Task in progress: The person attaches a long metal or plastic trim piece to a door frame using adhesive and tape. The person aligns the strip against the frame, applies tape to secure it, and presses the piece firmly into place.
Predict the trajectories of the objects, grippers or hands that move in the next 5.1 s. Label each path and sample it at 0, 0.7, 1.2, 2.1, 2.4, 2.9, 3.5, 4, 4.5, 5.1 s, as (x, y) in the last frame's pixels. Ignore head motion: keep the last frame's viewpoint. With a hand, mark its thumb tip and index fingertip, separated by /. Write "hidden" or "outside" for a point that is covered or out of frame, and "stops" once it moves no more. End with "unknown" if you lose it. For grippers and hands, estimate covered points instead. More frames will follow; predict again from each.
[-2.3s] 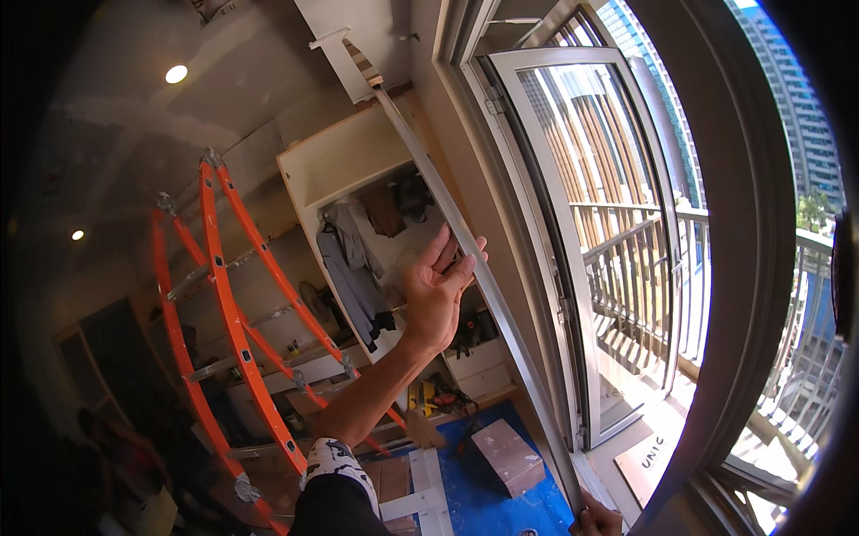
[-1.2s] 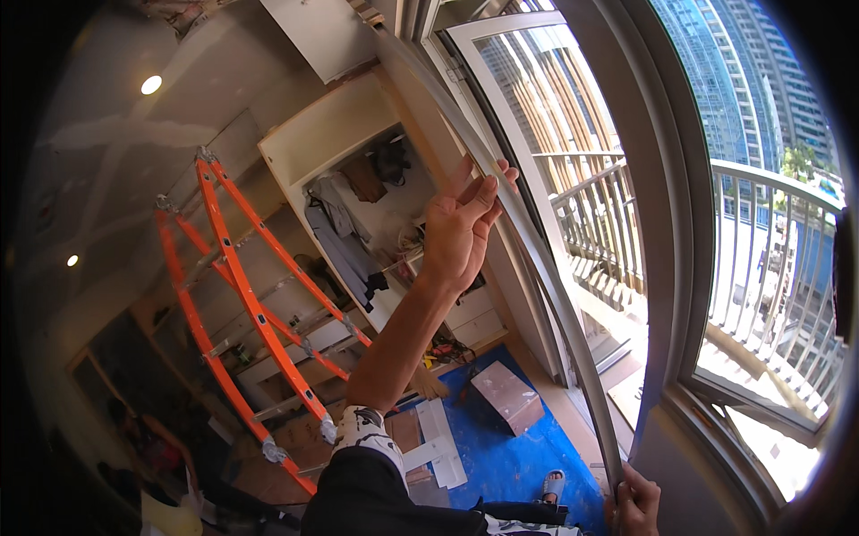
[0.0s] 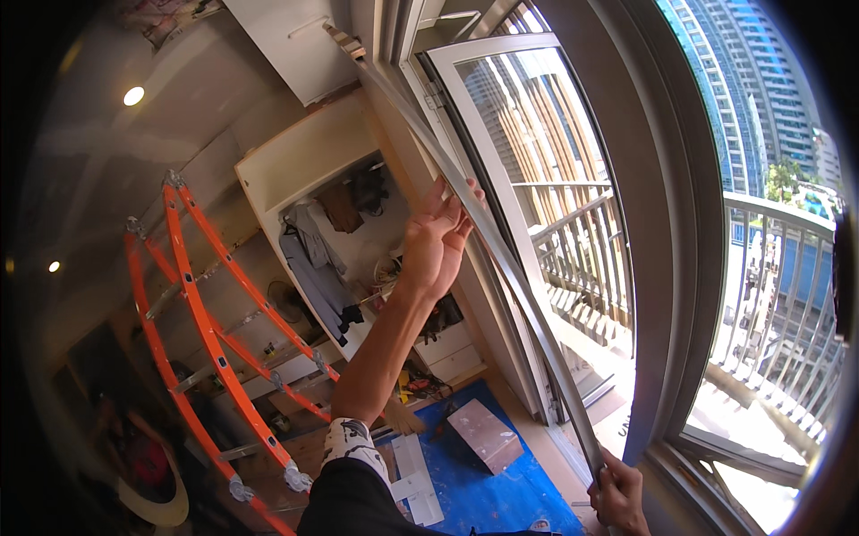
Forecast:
long metal pole with small paint roller: (505, 259) (492, 265) (466, 249) (504, 251) (522, 228) (551, 204) (559, 192) (567, 185) (545, 203) (524, 240)
left hand: (454, 201)/(456, 173) (451, 225)/(454, 190) (416, 182)/(420, 167) (442, 172)/(448, 156) (446, 142)/(447, 121) (478, 133)/(479, 104) (438, 100)/(442, 81) (432, 84)/(439, 74) (436, 81)/(444, 72) (442, 116)/(451, 105)
right hand: (599, 469)/(592, 450) (596, 498)/(589, 479) (556, 405)/(546, 381) (611, 436)/(600, 412) (626, 397)/(611, 373) (672, 469)/(655, 436) (681, 455)/(652, 418) (693, 442)/(663, 403) (671, 426)/(645, 385) (627, 466)/(608, 430)

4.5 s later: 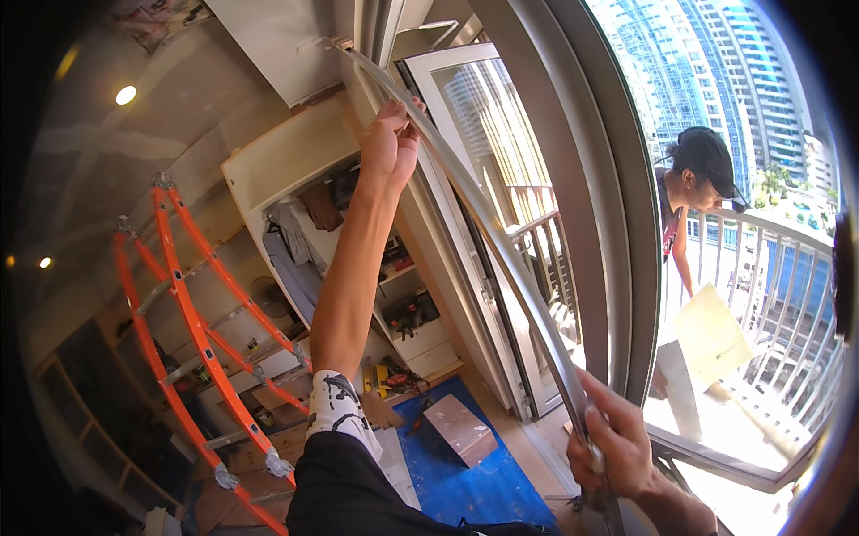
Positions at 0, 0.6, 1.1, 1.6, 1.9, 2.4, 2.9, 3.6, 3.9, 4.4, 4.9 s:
long metal pole with small paint roller: (483, 214) (467, 246) (497, 240) (448, 228) (461, 218) (480, 251) (478, 257) (474, 288) (477, 267) (450, 238) (483, 272)
left hand: (405, 102)/(414, 92) (408, 134)/(418, 123) (437, 152)/(448, 137) (398, 136)/(405, 126) (401, 128)/(407, 116) (430, 167)/(440, 147) (426, 174)/(439, 155) (428, 198)/(440, 176) (413, 155)/(424, 147) (392, 138)/(400, 132) (427, 186)/(439, 161)
right hand: (595, 417)/(576, 378) (563, 452)/(548, 417) (592, 515)/(583, 485) (536, 386)/(522, 356) (553, 384)/(535, 353) (573, 519)/(568, 494) outside/(556, 512) outside/(556, 529) (562, 480)/(542, 451) (528, 400)/(511, 369) outside/(558, 530)

